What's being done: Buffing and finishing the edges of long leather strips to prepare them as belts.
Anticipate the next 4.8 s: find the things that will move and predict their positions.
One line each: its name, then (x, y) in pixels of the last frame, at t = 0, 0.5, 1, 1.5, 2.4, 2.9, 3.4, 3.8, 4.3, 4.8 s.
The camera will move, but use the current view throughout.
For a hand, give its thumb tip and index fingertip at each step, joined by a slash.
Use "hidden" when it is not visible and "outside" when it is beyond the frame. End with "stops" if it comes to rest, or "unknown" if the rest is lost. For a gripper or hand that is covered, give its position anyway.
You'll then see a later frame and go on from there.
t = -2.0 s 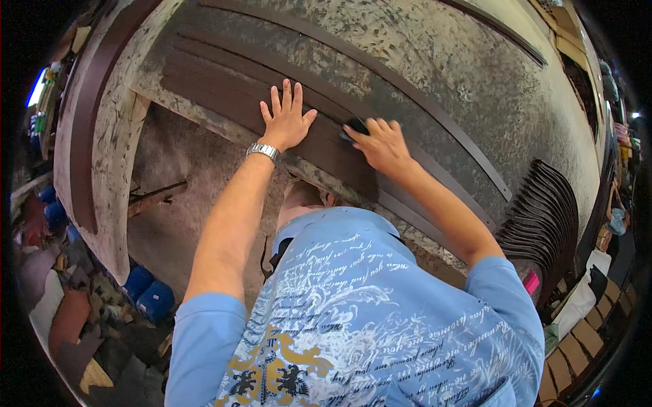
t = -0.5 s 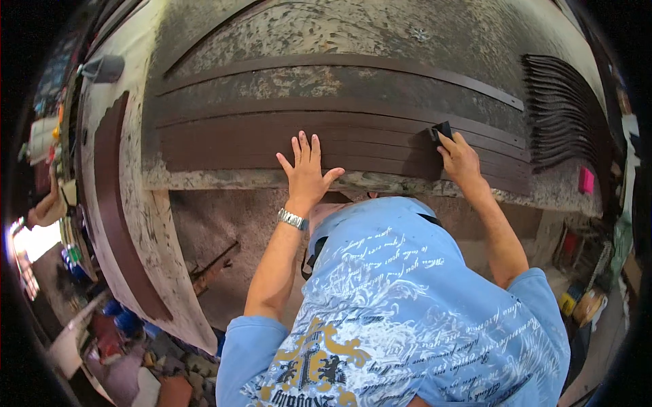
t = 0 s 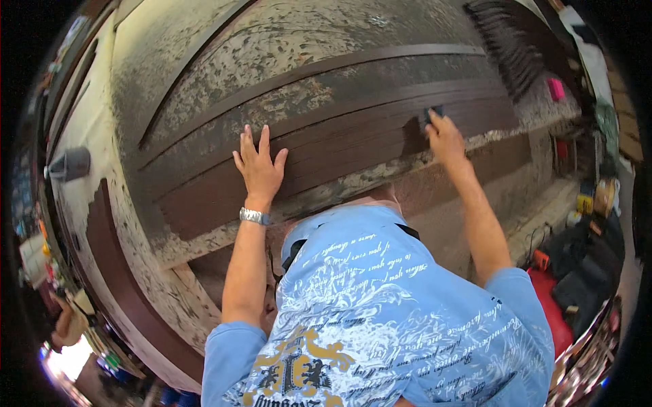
small dark buffing pad: (434, 114) (321, 136) (425, 130) (362, 126) (372, 114) (342, 118) (454, 134) (429, 137) (431, 126) (450, 90)
left hand: (283, 151)/(268, 130) (279, 144)/(269, 122) (295, 148)/(289, 120) (306, 140)/(308, 124) (307, 138)/(310, 122) (304, 139)/(306, 122) (302, 140)/(304, 122) (332, 149)/(324, 121) (307, 165)/(288, 146) (278, 165)/(245, 150)
right hand: (429, 126)/(430, 110) (339, 146)/(331, 137) (417, 138)/(421, 126) (365, 142)/(363, 129) (362, 130)/(367, 116) (344, 139)/(344, 129) (446, 141)/(452, 131) (425, 146)/(430, 129) (426, 137)/(430, 117) (446, 102)/(446, 88)

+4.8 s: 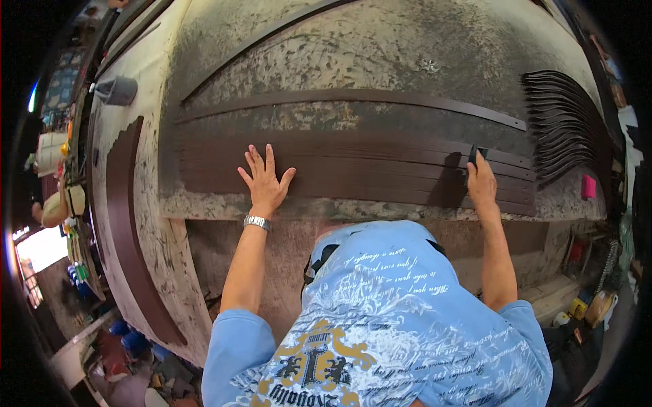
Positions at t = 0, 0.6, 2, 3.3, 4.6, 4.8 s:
small dark buffing pad: (478, 155) (468, 152) (367, 96) (359, 120) (331, 119) (335, 119)
left hand: (292, 169)/(268, 145) (318, 113)/(311, 92) (355, 135)/(353, 130) (305, 126)/(294, 110) (305, 129)/(304, 109) unknown
right hand: (469, 165)/(475, 151) (466, 166)/(470, 159) (365, 106)/(359, 89) (359, 119)/(363, 106) (333, 118)/(334, 106) (339, 120)/(339, 108)

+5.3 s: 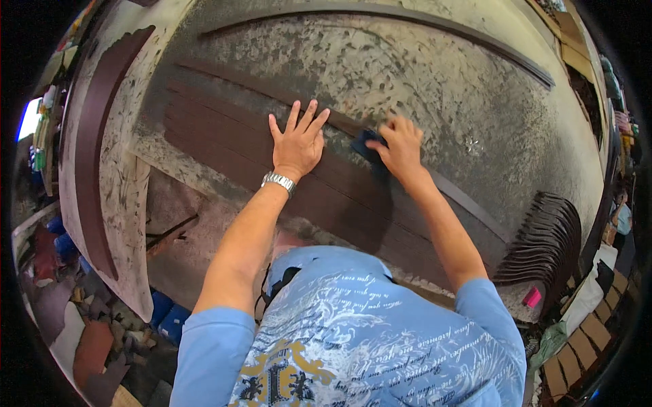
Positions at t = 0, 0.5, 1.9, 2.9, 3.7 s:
small dark buffing pad: (368, 143) (346, 132) (337, 132) (371, 145) (338, 129)
right hand: (364, 146)/(373, 134) (350, 136)/(358, 125) (342, 133)/(354, 123) (370, 150)/(381, 138) (340, 130)/(354, 120)

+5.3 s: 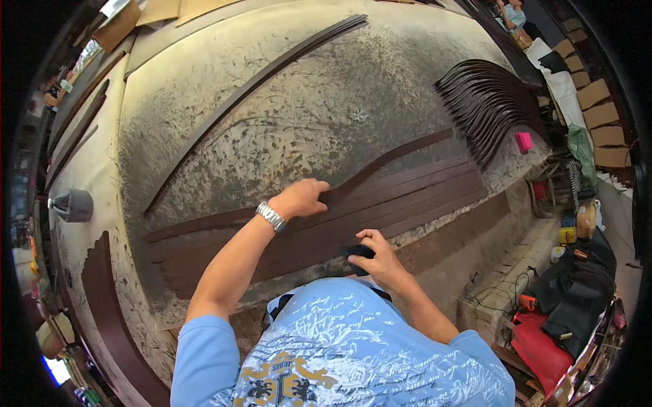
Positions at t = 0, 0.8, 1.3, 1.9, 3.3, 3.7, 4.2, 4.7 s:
small dark buffing pad: (358, 255) (415, 200) (386, 146) (374, 157) (342, 142) (304, 180) (294, 177) (291, 179)
long brown leather strip with holes: (311, 200) (262, 181) (296, 185) (288, 191) (281, 194) stops
left hand: (325, 208)/(326, 189) (62, 199)/(70, 174) (198, 227)/(196, 232) (220, 223)/(211, 227) (257, 212)/(247, 202) (293, 212)/(281, 198) stops
right hand: (351, 259)/(355, 245) (403, 207)/(410, 199) (387, 156)/(388, 148) (377, 166)/(376, 156) (353, 149)/(340, 144) (315, 193)/(303, 184) (306, 192)/(292, 183) (304, 192)/(291, 184)

